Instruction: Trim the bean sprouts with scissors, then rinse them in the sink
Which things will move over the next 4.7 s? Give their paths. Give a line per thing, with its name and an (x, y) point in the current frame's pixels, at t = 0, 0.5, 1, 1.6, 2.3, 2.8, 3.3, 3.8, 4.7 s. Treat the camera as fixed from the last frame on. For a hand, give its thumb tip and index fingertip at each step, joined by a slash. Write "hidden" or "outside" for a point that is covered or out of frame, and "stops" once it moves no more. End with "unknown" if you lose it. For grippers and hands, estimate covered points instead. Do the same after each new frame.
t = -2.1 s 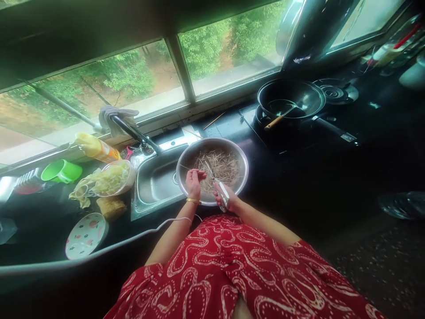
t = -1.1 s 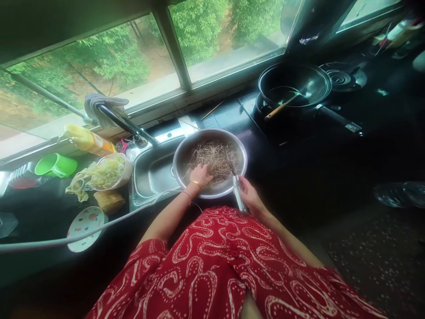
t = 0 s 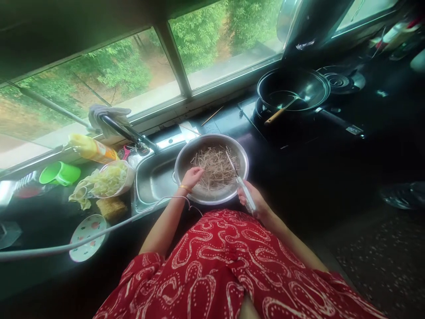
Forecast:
kitchen scissors: (239, 180) (238, 180) (250, 179) (259, 179) (253, 181) (260, 182) (268, 186) (252, 182) (247, 181)
left hand: (205, 169)/(205, 172) (201, 173)/(203, 173) (214, 185)/(214, 186) (230, 166)/(229, 168) (201, 165)/(198, 170) (233, 157)/(232, 154) (211, 154)/(211, 156) (219, 186)/(220, 187) (197, 177)/(194, 176)
right hand: (238, 188)/(237, 181) (237, 190)/(236, 183) (249, 186)/(246, 180) (258, 187)/(255, 180) (252, 187)/(250, 182) (260, 192)/(257, 186) (269, 194)/(265, 189) (253, 190)/(250, 185) (248, 189)/(246, 185)

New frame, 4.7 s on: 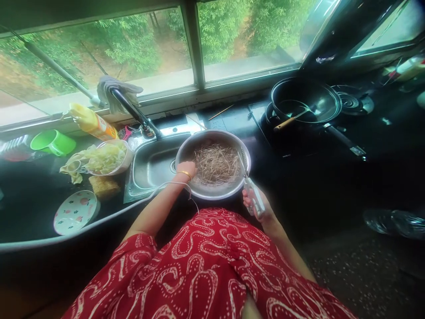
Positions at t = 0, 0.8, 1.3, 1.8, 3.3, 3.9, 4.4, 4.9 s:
kitchen scissors: (248, 182) (239, 184) (241, 180) (217, 175) (45, 63) (48, 65) stops
round steel basin: (214, 165) (214, 165) (214, 165) (214, 165) (221, 171) (218, 179) (197, 178) (169, 166)
pile of bean sprouts: (216, 164) (213, 166) (216, 167) (213, 167) (212, 171) (210, 178) (189, 176) (161, 168)
left hand: (197, 171)/(194, 168) (192, 186)/(192, 194) (214, 174)/(213, 170) (212, 171)/(216, 172) (68, 81)/(64, 79) (131, 123)/(137, 124) (136, 124)/(136, 122) (146, 152)/(153, 149)
right hand: (248, 190)/(246, 186) (239, 193)/(237, 189) (242, 188)/(240, 185) (215, 188)/(216, 176) (223, 191)/(230, 191) (218, 202)/(222, 201) (200, 201)/(203, 205) (181, 187)/(180, 188)

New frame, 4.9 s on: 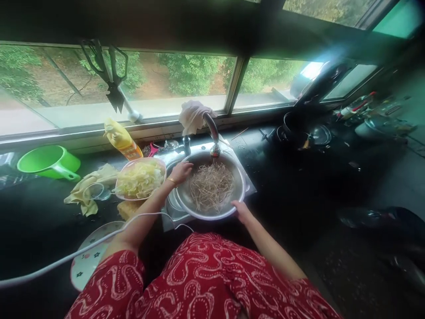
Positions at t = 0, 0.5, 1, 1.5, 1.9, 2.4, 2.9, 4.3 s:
round steel basin: (210, 183) (209, 184) (212, 183) (214, 183) (214, 182) (214, 182) (213, 183) (226, 182)
pink colander of cabbage: (140, 179) (140, 179) (140, 179) (140, 179) (141, 182) (115, 205) (89, 269) (65, 273)
brown loofah sponge: (129, 210) (129, 210) (129, 210) (129, 210) (129, 210) (129, 210) (129, 210) (143, 173)
left hand: (190, 169)/(194, 166) (204, 193)/(206, 189) (161, 204)/(165, 204) (168, 204)/(169, 203) (156, 190)/(160, 185) (129, 228)/(137, 220) (105, 285)/(116, 273) (148, 181)/(142, 175)

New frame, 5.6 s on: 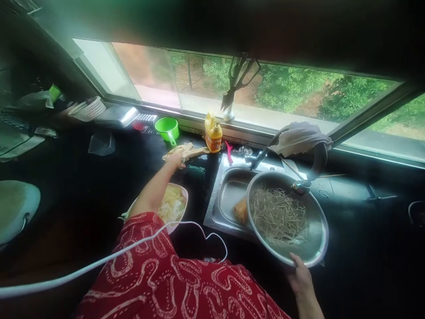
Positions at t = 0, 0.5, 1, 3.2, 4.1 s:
pink colander of cabbage: (163, 207) (163, 207) (163, 207) (160, 210) (153, 151)

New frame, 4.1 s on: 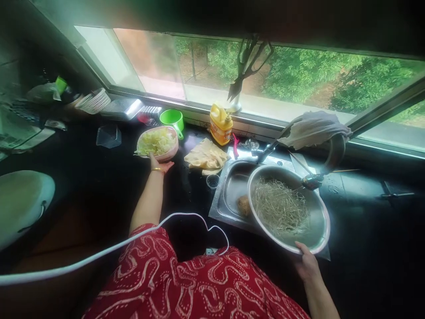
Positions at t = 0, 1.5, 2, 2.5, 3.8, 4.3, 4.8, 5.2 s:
round steel basin: (288, 209) (288, 207) (291, 210) (292, 212) (289, 205) (284, 204) (278, 203) (274, 202)
pile of bean sprouts: (280, 206) (280, 203) (280, 205) (281, 207) (287, 207) (280, 206) (273, 205) (272, 200)
yellow cleaning cloth: (206, 157) (200, 205) (124, 198) (140, 177) (279, 256) (301, 261) (330, 268) (330, 268)
left hand: (156, 154)/(166, 157) (206, 221)/(211, 211) (127, 195)/(124, 192) (153, 175)/(144, 173) (305, 283)/(310, 268) unknown
right hand: (292, 243)/(294, 242) (294, 243)/(297, 243) (295, 244)/(296, 241) (298, 248)/(301, 244) (308, 240)/(309, 237) unknown

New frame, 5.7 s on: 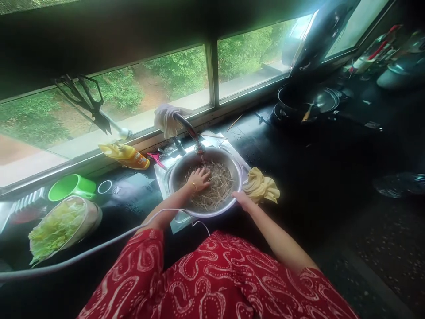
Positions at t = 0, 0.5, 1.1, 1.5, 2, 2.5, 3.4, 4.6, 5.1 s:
round steel basin: (205, 182) (206, 181) (206, 185) (207, 189) (208, 191) (209, 190) (206, 193) stops
pile of bean sprouts: (210, 186) (208, 183) (206, 185) (206, 190) (210, 189) (210, 190) (210, 193) (209, 194) (206, 197)
left hand: (207, 181)/(207, 172) (203, 184)/(204, 178) (191, 199)/(192, 195) (192, 205)/(193, 203) (199, 191)/(197, 186) (195, 185)/(197, 183) (206, 188)/(202, 178) (211, 187)/(206, 180) (217, 189)/(207, 184)
right hand: (231, 196)/(231, 196) (229, 195)/(229, 195) (229, 198)/(228, 197) (231, 201)/(230, 200) stops

